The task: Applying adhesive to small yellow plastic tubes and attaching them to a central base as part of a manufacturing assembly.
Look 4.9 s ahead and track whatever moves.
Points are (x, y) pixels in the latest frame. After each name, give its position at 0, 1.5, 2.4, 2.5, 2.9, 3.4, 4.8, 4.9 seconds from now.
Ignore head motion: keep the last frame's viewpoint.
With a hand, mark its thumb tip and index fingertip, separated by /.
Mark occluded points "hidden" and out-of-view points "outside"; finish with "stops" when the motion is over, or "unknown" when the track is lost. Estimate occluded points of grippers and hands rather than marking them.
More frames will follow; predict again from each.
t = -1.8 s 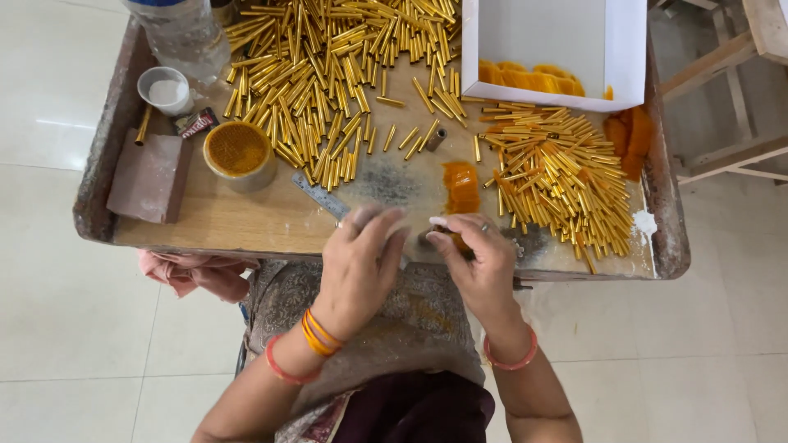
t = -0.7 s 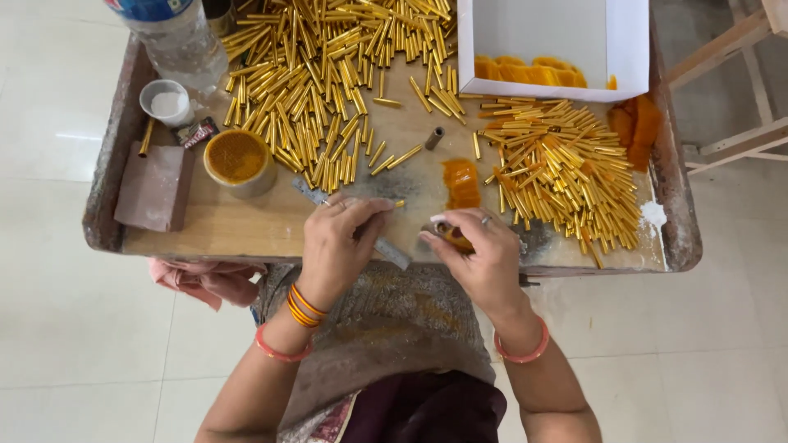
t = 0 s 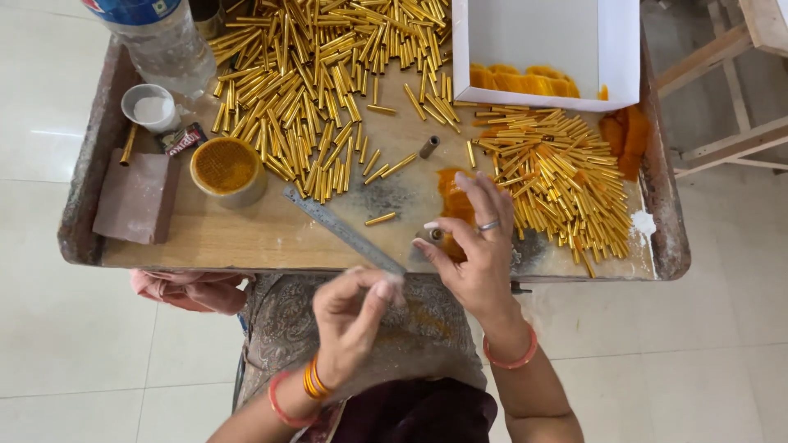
gold tube with orange bristles: hidden (465, 329) (419, 313) (416, 316) (422, 330) (408, 291) (406, 283) (406, 280)
left hand: (387, 287)/(396, 285) (434, 343)/(432, 317) (412, 317)/(413, 303) (407, 315)/(405, 296) (412, 315)/(413, 317) (386, 287)/(369, 261) (389, 286)/(364, 258) (385, 286)/(363, 257)
right hand: (415, 246)/(435, 227) (486, 323)/(483, 312) (425, 329)/(434, 315) (425, 331)/(429, 312) (423, 341)/(418, 315) (418, 304)/(419, 288) (415, 296)/(414, 280) (415, 296)/(414, 279)

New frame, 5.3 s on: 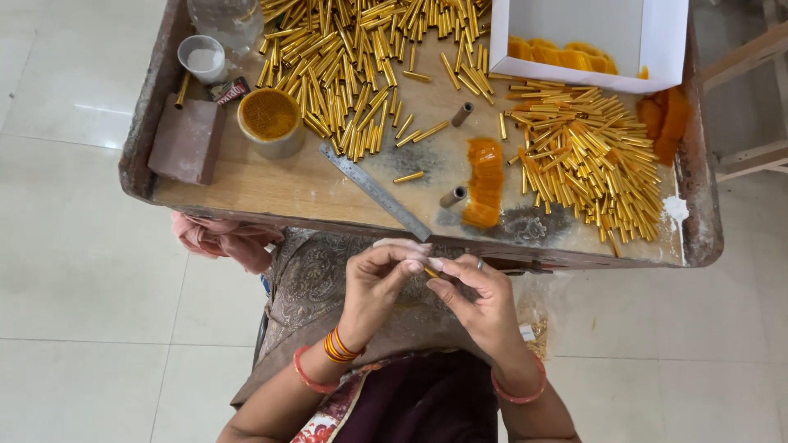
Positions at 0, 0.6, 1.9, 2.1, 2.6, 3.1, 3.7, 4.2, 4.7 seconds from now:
gold tube with orange bristles: (431, 272) (431, 264) (432, 256) (442, 271) (456, 283) (456, 274) (465, 268) (466, 274) (455, 276)
left hand: (418, 265)/(421, 257) (401, 251)/(403, 237) (403, 254)/(372, 213) (401, 262)/(380, 206) (428, 266)/(430, 236) (461, 284)/(467, 276) (463, 283)/(468, 271) (466, 290)/(472, 270) (457, 289)/(463, 268)
right hand: (431, 287)/(433, 263) (437, 280)/(435, 261) (436, 271)/(439, 258) (446, 289)/(438, 283) (463, 287)/(445, 289) (472, 283)/(462, 284) (476, 265)/(474, 259) (478, 260)/(477, 259) (475, 258)/(472, 259)

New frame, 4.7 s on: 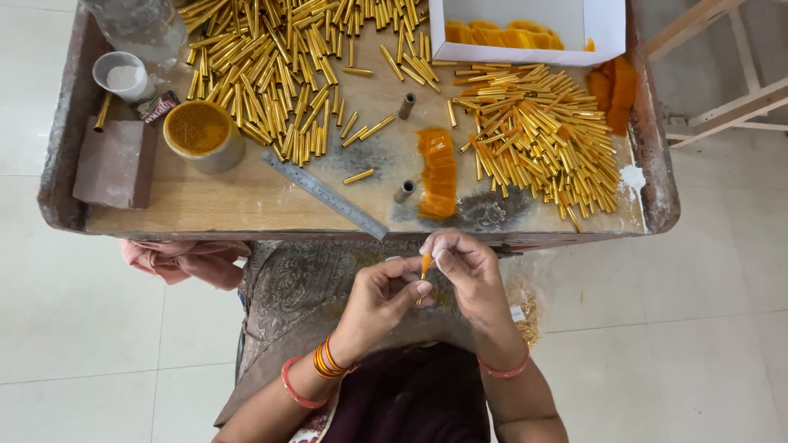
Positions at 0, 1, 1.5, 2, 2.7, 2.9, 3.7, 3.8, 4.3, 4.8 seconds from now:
gold tube with orange bristles: (424, 273) (411, 272) (405, 268) (405, 252) (399, 245) (402, 247) hidden hidden hidden hidden
gold tube: (358, 176) (358, 176) (358, 176) (358, 176) (358, 176) (358, 176) (374, 168) (383, 183) (453, 256) (459, 255)
left hand: (427, 285)/(432, 263) (397, 273)/(398, 252) (375, 258)/(392, 245) (376, 257)/(353, 227) (378, 256)/(351, 227) (383, 264)/(393, 236) (374, 174)/(370, 166) (379, 188)/(382, 177) (446, 261)/(446, 212) (453, 258)/(421, 191)
right hand: (440, 253)/(438, 254) (421, 289)/(420, 268) (413, 285)/(411, 265) (417, 263)/(416, 246) (410, 262)/(407, 242) (411, 260)/(409, 243) (467, 183)/(470, 174) (472, 172)/(470, 161) (439, 156)/(433, 133) (491, 180)/(487, 144)

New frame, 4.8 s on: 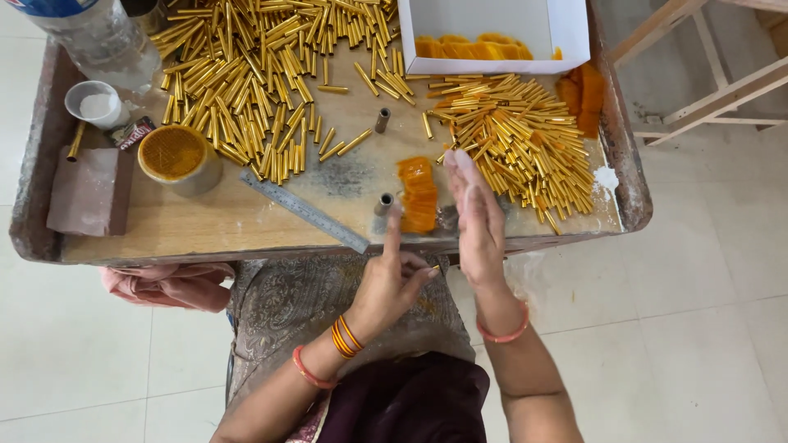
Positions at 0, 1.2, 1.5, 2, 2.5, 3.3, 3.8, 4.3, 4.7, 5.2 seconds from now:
gold tube: (432, 269) (442, 268) (427, 309) (429, 305) (425, 291) (439, 271) (434, 305) (357, 259) (392, 269) (386, 307)
small tuft of orange bristles: hidden hidden hidden hidden hidden hidden (427, 192) (431, 227) (428, 242) (424, 262)
left hand: (430, 270)/(395, 205) (430, 275)/(389, 198) (413, 316)/(417, 268) (422, 312)/(430, 298) (422, 299)/(429, 268) (435, 281)/(434, 233) (423, 317)/(438, 310) (374, 284)/(370, 261) (394, 291)/(395, 281) (388, 284)/(400, 287)
right hand: (460, 194)/(455, 157) (449, 222)/(461, 207) (596, 187)/(609, 182) (551, 181)/(560, 175) (437, 195)/(450, 189) (439, 201)/(441, 190) (434, 200)/(436, 190) (435, 231)/(437, 222) (407, 301)/(405, 299) (396, 292)/(397, 284)

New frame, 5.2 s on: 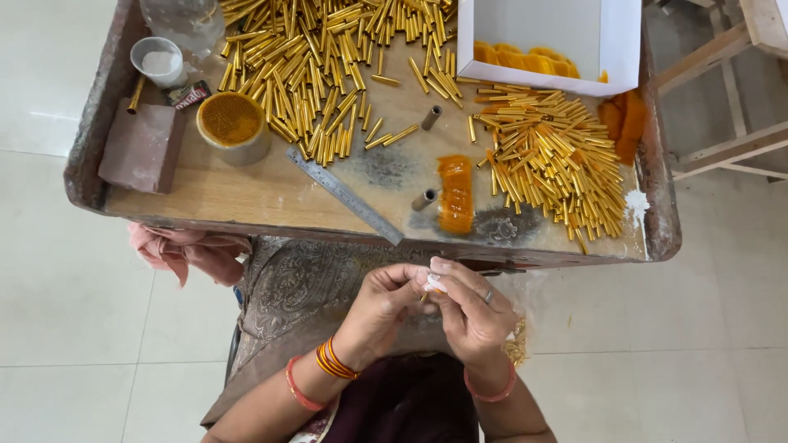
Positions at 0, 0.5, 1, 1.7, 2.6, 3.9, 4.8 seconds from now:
gold tube: (425, 295) (427, 274) (428, 272) hidden (452, 273) (431, 304) (425, 292)
small tuft of orange bristles: (465, 256) (458, 274) (437, 272) hidden (437, 264) (436, 284) (432, 276)
left hand: (423, 275)/(434, 279) (414, 276)/(418, 268) (416, 274)/(419, 266) (395, 272)/(400, 260) (440, 290)/(443, 274) (436, 300)/(446, 281) (424, 290)/(430, 281)
right hand: (435, 282)/(439, 274) (461, 272)/(456, 267) (437, 277)/(443, 265) (446, 224)/(454, 216) (469, 285)/(477, 276) (445, 279)/(444, 276) (461, 256)/(460, 251)

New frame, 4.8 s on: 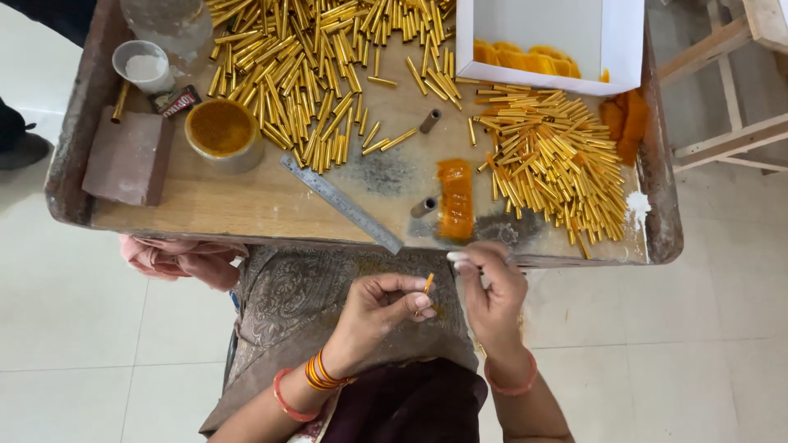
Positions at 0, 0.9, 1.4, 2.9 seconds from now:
small dark metal cylinder: (424, 208) (424, 208) (424, 208) (446, 213)
gold tube: (422, 297) (433, 289) (427, 272) hidden
small tuft of orange bristles: (430, 279) (407, 283) (446, 268) hidden
left hand: (421, 295)/(427, 285) (427, 295)/(427, 284) (421, 292)/(417, 285) (422, 285)/(415, 258)
right hand: (459, 260)/(458, 255) (445, 298)/(447, 287) (441, 277)/(444, 265) (446, 217)/(463, 196)

